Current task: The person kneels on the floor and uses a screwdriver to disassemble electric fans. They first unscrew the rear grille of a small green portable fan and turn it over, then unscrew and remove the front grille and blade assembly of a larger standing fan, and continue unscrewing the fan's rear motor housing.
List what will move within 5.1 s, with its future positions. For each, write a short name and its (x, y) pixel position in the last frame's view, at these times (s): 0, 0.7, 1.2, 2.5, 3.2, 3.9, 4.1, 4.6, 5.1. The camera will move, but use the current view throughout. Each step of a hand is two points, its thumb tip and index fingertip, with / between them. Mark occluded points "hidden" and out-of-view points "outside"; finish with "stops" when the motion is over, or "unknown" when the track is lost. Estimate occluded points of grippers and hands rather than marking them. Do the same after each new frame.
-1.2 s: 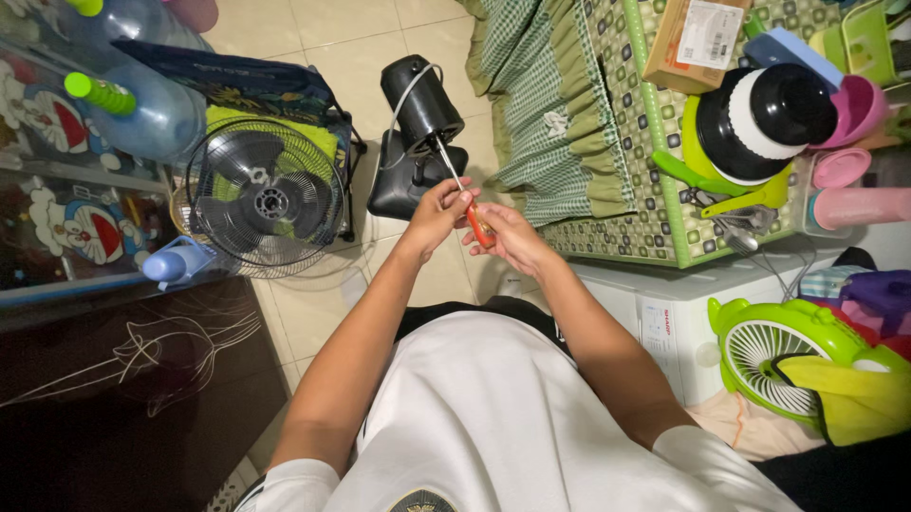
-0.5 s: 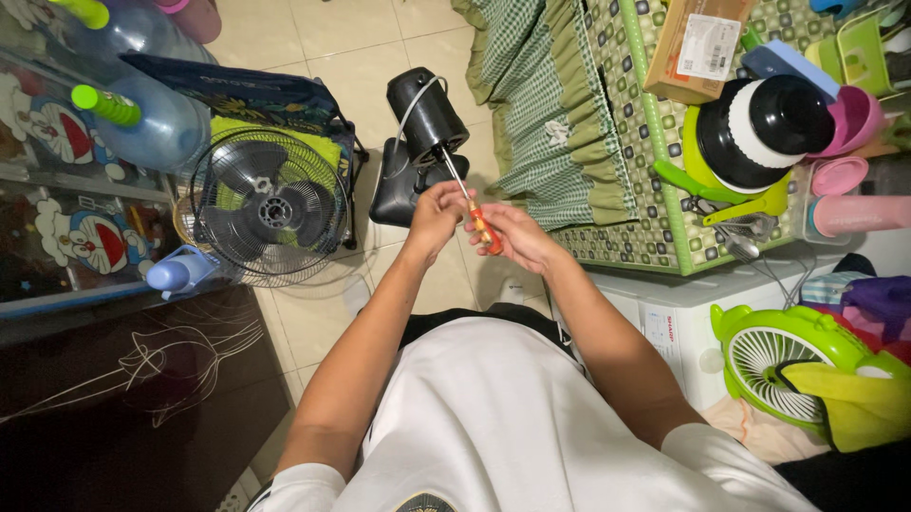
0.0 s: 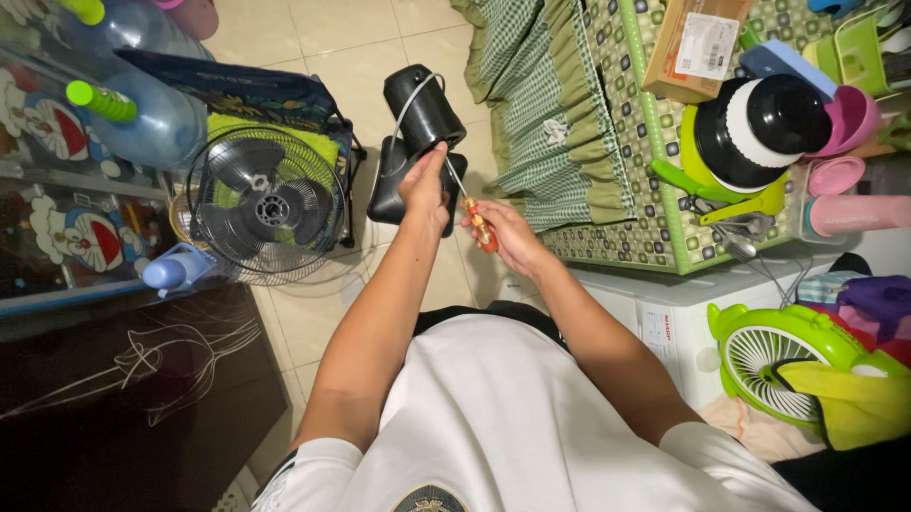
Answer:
orange-handled screwdriver: (468, 203) (489, 211) (472, 198) (464, 197) (468, 197) (467, 200) (465, 199) (458, 197) (461, 209)
left hand: (445, 136)/(443, 144) (442, 135)/(440, 147) (442, 153)/(445, 152) outside (453, 189)/(451, 186) (467, 180)/(463, 179) (466, 183)/(461, 182) (464, 189)/(463, 188) (463, 200)/(462, 200)
right hand: (482, 205)/(467, 206) (503, 221)/(490, 217) (482, 213)/(476, 204) (476, 209)/(470, 203) (479, 207)/(473, 201) (478, 210)/(472, 205) (477, 210)/(470, 206) (466, 223)/(473, 206) (475, 237)/(474, 232)

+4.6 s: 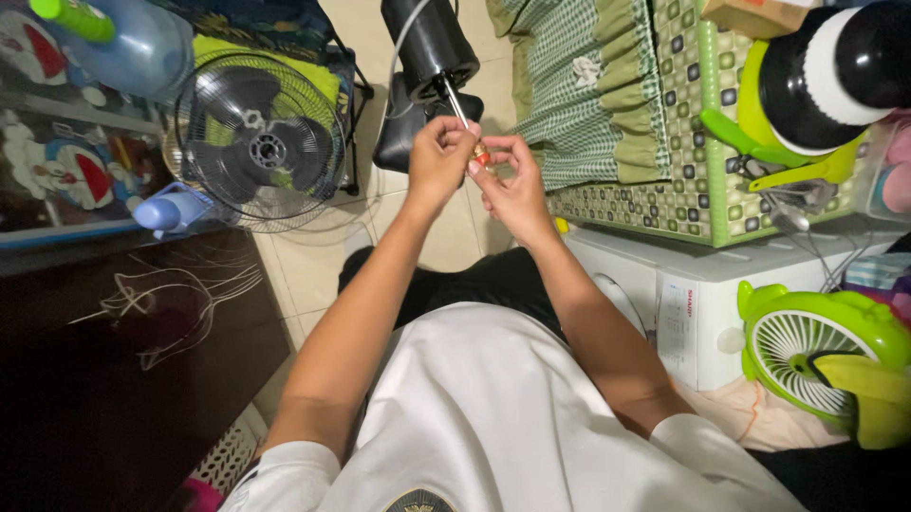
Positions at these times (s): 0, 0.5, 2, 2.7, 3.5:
orange-handled screwdriver: (470, 135) (472, 150) (487, 161) (485, 160) (454, 164)
left hand: (477, 126)/(475, 125) (475, 139)/(474, 140) (489, 167)/(486, 158) (472, 151)/(468, 136) (448, 14)/outside
right hand: (477, 167)/(487, 147) (488, 184)/(486, 179) (493, 188)/(503, 174) (503, 195)/(499, 180) (474, 192)/(466, 183)

